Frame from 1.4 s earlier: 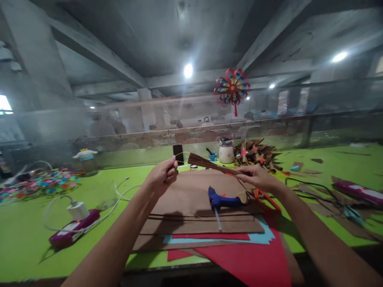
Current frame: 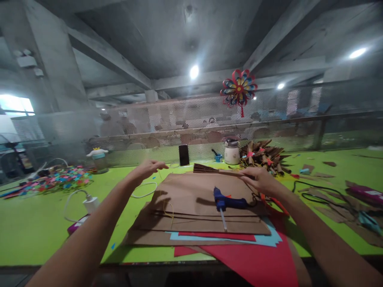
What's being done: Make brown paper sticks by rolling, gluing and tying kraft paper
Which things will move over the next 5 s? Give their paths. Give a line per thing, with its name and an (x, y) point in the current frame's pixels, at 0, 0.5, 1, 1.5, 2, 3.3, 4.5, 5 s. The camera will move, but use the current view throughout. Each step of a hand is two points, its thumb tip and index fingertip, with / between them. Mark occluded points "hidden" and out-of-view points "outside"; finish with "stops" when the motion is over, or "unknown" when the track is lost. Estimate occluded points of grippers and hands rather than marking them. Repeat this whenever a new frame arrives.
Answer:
rolled brown paper stick with yellow string: (220, 171) (216, 170) (215, 159) (217, 159) (220, 156) (221, 157) (215, 193) (215, 204)
left hand: (166, 163)/(166, 166) (229, 142)/(230, 146) (241, 161)/(236, 166) (207, 157)/(210, 156) (225, 157)/(229, 158) (220, 171)/(223, 165) (217, 198)/(226, 192) (211, 208)/(215, 207)
right hand: (242, 177)/(236, 176) (234, 179)/(230, 177) (235, 175)/(231, 172) (233, 175)/(228, 172) (231, 175)/(226, 172) (211, 162)/(207, 163) (221, 197)/(221, 208) (222, 209)/(219, 218)

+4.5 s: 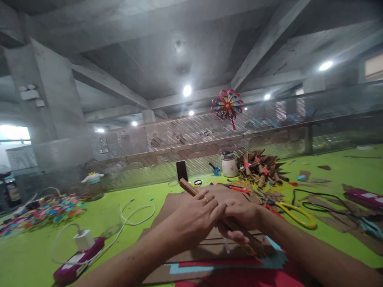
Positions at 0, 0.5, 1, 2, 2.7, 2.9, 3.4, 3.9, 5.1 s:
rolled brown paper stick with yellow string: (214, 214) (215, 225) (212, 220) (209, 215) (203, 214) (205, 210) (206, 211) (202, 218) (202, 210)
left hand: (216, 219)/(225, 211) (212, 231)/(215, 229) (204, 228)/(212, 226) (208, 223)/(212, 222) (202, 218)/(201, 220) (205, 215)/(204, 216) (206, 217)/(205, 216) (201, 221)/(202, 224) (204, 211)/(202, 216)
right hand: (220, 217)/(221, 230) (223, 230)/(221, 241) (219, 220)/(218, 231) (227, 222)/(222, 226) (244, 207)/(245, 212) (244, 197)/(245, 202) (244, 193)/(249, 200) (241, 194)/(245, 201) (243, 191)/(247, 197)

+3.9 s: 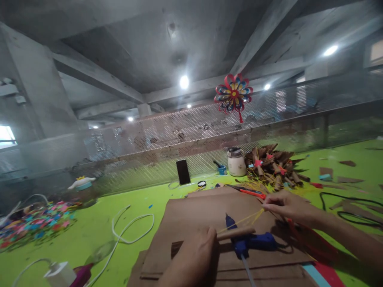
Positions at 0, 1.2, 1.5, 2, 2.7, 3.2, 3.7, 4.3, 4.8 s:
rolled brown paper stick with yellow string: (214, 238) (213, 227) (209, 223) (207, 195) (222, 182) (209, 224) (209, 228) (208, 231) (208, 233)
blue hot glue gun: (248, 241) (248, 241) (248, 241) (252, 239) (325, 226) (299, 181) (272, 184) (241, 182) (240, 189)
left hand: (213, 244)/(214, 247) (217, 230)/(213, 235) (213, 228)/(211, 230) (212, 201)/(209, 204) (228, 189)/(221, 193) (216, 224)/(211, 223) (216, 227)/(211, 232) (214, 232)/(212, 232) (215, 233)/(213, 232)
right hand: (263, 206)/(268, 213) (266, 202)/(270, 208) (265, 198)/(270, 202) (253, 221)/(252, 222) (326, 243)/(298, 226) (296, 188)/(288, 184) (276, 191)/(266, 179) (243, 188)/(244, 183) (238, 194)/(236, 189)

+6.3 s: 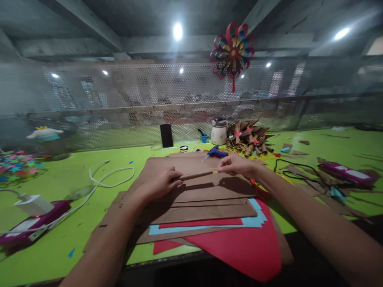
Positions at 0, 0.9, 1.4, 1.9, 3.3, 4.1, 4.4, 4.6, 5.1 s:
rolled brown paper stick with yellow string: (180, 179) (177, 184) (172, 184) (183, 193) (148, 235) stops
small brown kraft paper piece: hidden hidden hidden hidden hidden (219, 222) (230, 241) hidden hidden
stack of brown, blue and red paper sheets: (190, 202) (190, 202) (190, 202) (190, 202) (194, 187) (192, 186) stops
left hand: (183, 181)/(181, 185) (182, 184)/(182, 181) (178, 173)/(179, 177) (184, 183)/(184, 180) (190, 203)/(191, 205) (190, 197)/(194, 195) (190, 197)/(191, 197) (190, 197)/(192, 197) (189, 203)/(189, 206)
right hand: (218, 171)/(221, 173) (226, 163)/(220, 162) (229, 162)/(222, 161) (283, 280)/(258, 246) (250, 224)/(241, 208) (253, 215)/(249, 214) (256, 210)/(252, 213) (265, 210)/(261, 215) (228, 215)/(224, 215)

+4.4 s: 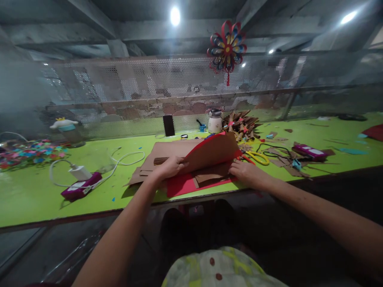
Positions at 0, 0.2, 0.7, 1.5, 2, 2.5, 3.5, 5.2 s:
small brown kraft paper piece: (211, 177) (203, 181) (203, 181) (203, 181) (200, 179) (213, 187) hidden (198, 131)
stack of brown, blue and red paper sheets: (191, 159) (191, 159) (190, 159) (189, 161) (189, 157) (188, 158) (189, 167) (189, 167)
left hand: (189, 164)/(190, 167) (189, 165)/(191, 166) (189, 168)/(189, 172) (190, 167)/(191, 168) (191, 163)/(189, 165) (190, 165)/(190, 166) (196, 193)/(197, 177) unknown
right hand: (235, 174)/(232, 177) (239, 172)/(238, 176) (215, 177)/(213, 177) (217, 170)/(217, 171) (208, 174)/(208, 176) (229, 190)/(220, 188) unknown

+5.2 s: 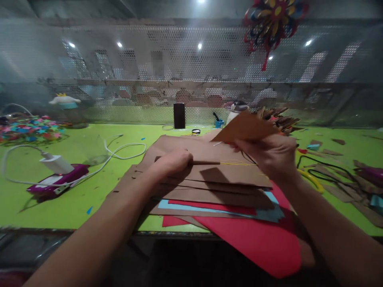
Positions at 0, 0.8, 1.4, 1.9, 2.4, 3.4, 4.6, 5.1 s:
rolled brown paper stick with yellow string: hidden (187, 157) (193, 145) (203, 137) (191, 159) (190, 164) (191, 168) (191, 171)
small brown kraft paper piece: (245, 129) (223, 158) (195, 175) (209, 177) (220, 179) stops
right hand: (238, 146)/(235, 146) (236, 165)/(230, 165) (206, 181)/(197, 179) (213, 173)/(204, 174) (239, 159)/(230, 161) (233, 162)/(235, 164) (233, 169)/(233, 172) (235, 163)/(229, 161)

